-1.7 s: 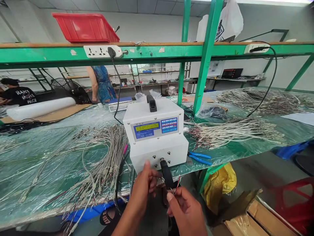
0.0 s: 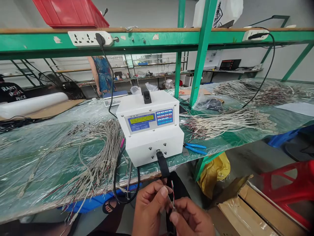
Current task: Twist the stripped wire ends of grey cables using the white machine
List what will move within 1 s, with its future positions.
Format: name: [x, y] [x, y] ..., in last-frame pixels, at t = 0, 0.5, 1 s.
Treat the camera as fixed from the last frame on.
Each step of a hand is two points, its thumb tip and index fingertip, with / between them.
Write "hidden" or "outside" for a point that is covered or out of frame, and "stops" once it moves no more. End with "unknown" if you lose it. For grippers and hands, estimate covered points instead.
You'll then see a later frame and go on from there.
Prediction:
grey cable with stripped wire ends: [174, 207] [175, 192] [169, 184]
left hand: [168, 187]/[166, 202] [162, 184]/[167, 186] [164, 152]/[153, 165]

